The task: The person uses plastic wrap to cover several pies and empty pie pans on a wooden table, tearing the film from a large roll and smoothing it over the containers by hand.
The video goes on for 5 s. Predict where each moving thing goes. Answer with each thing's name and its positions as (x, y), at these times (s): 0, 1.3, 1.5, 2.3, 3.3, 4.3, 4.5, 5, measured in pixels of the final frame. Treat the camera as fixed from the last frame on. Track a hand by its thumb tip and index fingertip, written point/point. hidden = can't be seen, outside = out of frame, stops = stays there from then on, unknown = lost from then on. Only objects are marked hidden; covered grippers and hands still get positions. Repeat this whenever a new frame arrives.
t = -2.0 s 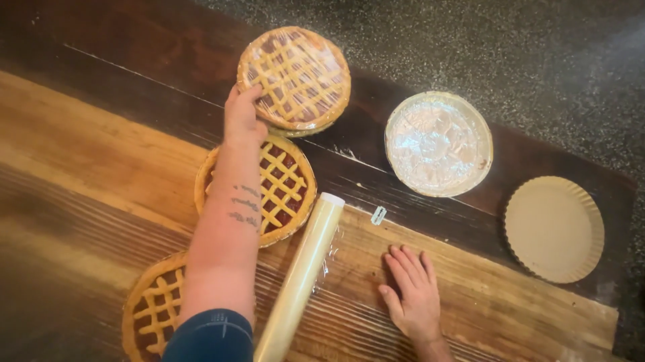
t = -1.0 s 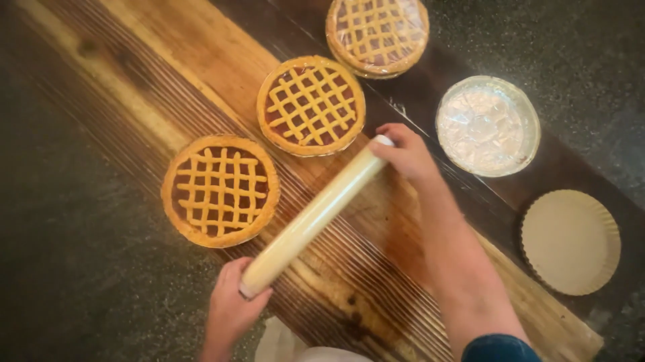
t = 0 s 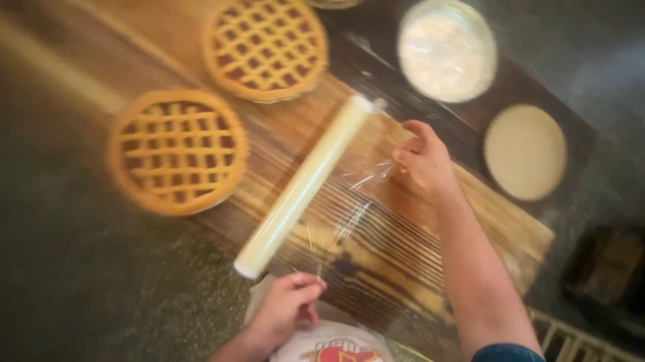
roll of plastic wrap: (303, 186) (350, 185) (348, 183) (330, 192) (482, 270) (352, 219) (320, 189) (311, 188)
left hand: (321, 291)/(323, 287) (319, 258)/(323, 256) (324, 258)/(322, 260) (334, 289)/(340, 292) outside (341, 229)/(338, 203) (333, 220)/(333, 199) (334, 206)/(312, 190)
right hand: (397, 156)/(402, 129) (389, 157)/(393, 164) (403, 152)/(408, 154) (398, 131)/(406, 143) (578, 250)/(572, 255) (599, 280)/(578, 253) (596, 276)/(578, 252) (602, 276)/(580, 251)

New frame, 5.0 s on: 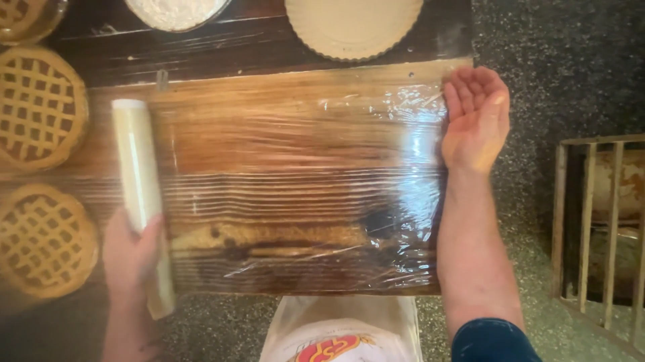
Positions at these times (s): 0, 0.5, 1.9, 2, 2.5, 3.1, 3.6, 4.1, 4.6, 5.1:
lattice-topped pie: (42, 240) (42, 240) (9, 227) (14, 220) (296, 200) (306, 194) (312, 201) stops
foil pie pan: hidden hidden outside outside (286, 200) (297, 194) (301, 194) (260, 193) outside outside
left hand: (155, 216)/(138, 211) (149, 217)/(123, 207) outside outside (238, 252)/(242, 249) (259, 240)/(267, 228) (260, 233)/(275, 222) (246, 235)/(244, 227) outside outside
right hand: (503, 93)/(480, 72) (568, 116)/(506, 75) (79, 194)/(66, 181) (98, 174)/(84, 151) (354, 170)/(355, 147) (339, 166)/(359, 154) (358, 192)/(370, 193) (342, 264)/(322, 236) (310, 244)/(302, 224) (285, 187)/(289, 167)

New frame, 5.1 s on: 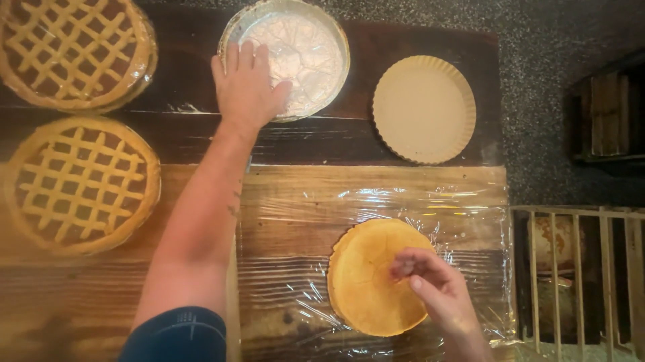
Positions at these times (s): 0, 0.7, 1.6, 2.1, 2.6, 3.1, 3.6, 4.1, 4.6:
roll of plastic wrap: (233, 287) (233, 287) (233, 287) (233, 287) (202, 307) (161, 314) (157, 311) (155, 299) (151, 308)
foil pie pan: (285, 58) (270, 67) stops
fluted brown paper pie pan: (424, 109) (422, 108) (395, 285) (386, 280) stops
small razor blade: (242, 161) (242, 161) (242, 161) (242, 161) (242, 161) (251, 189) (251, 221) (241, 205) (231, 188)
left hand: (288, 80)/(261, 45) (266, 166)/(262, 134) (359, 280)/(340, 242) (329, 271)/(320, 241) (223, 287)/(218, 244) (179, 294)/(181, 258) stops
right hand: (410, 279)/(400, 257) (382, 140)/(380, 136) (452, 280)/(455, 274) (438, 290)/(453, 287) (236, 179)/(260, 172) (246, 194)/(261, 183) (247, 223)/(254, 219) (231, 311)/(242, 321) (233, 191)/(239, 180)

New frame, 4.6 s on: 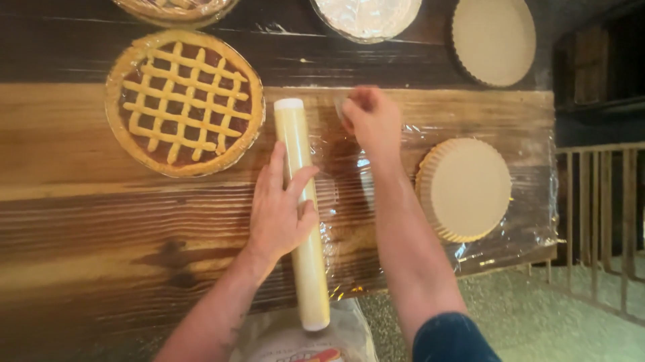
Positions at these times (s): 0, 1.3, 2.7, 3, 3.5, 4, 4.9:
roll of plastic wrap: (302, 214) (288, 201) (317, 203) stops
small razor blade: (342, 109) (332, 97) stops
left hand: (310, 203)/(316, 169) (341, 151)/(349, 124) (420, 117)/(423, 121) (479, 117)/(470, 117) (471, 113)/(461, 104) (557, 115)/(560, 102) (467, 111)/(477, 125)
right hand: (344, 111)/(346, 102) (341, 167)/(340, 132) (476, 285)/(484, 283) (502, 256)/(490, 263) (491, 270)/(489, 259) (567, 245)/(564, 244) (486, 276)/(490, 283)

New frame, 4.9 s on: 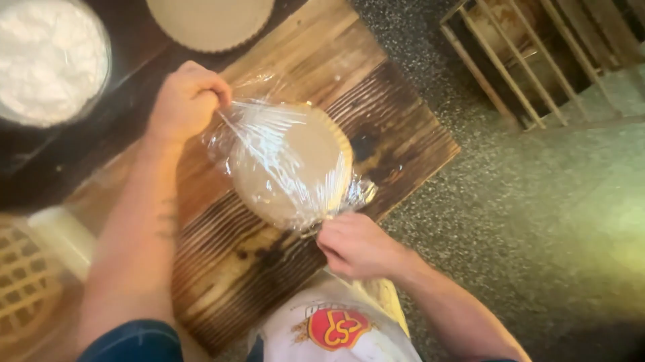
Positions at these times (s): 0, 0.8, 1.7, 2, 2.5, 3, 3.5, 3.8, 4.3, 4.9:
left hand: (209, 100)/(231, 104) (298, 153)/(289, 127) (216, 129)/(215, 128) (210, 116)/(198, 103) (246, 114)/(234, 111) (270, 157)/(266, 140) (327, 189)/(298, 142) (329, 201)/(302, 144) (304, 193)/(295, 152) (317, 205)/(311, 208)
right hand: (330, 249)/(335, 254) (276, 88)/(280, 84) (281, 158)/(266, 134) (281, 157)/(267, 133) (280, 156)/(265, 131) (277, 133)/(262, 104) (358, 162)/(364, 151) (370, 183)/(373, 189) (300, 165)/(295, 171) (292, 151)/(284, 157)

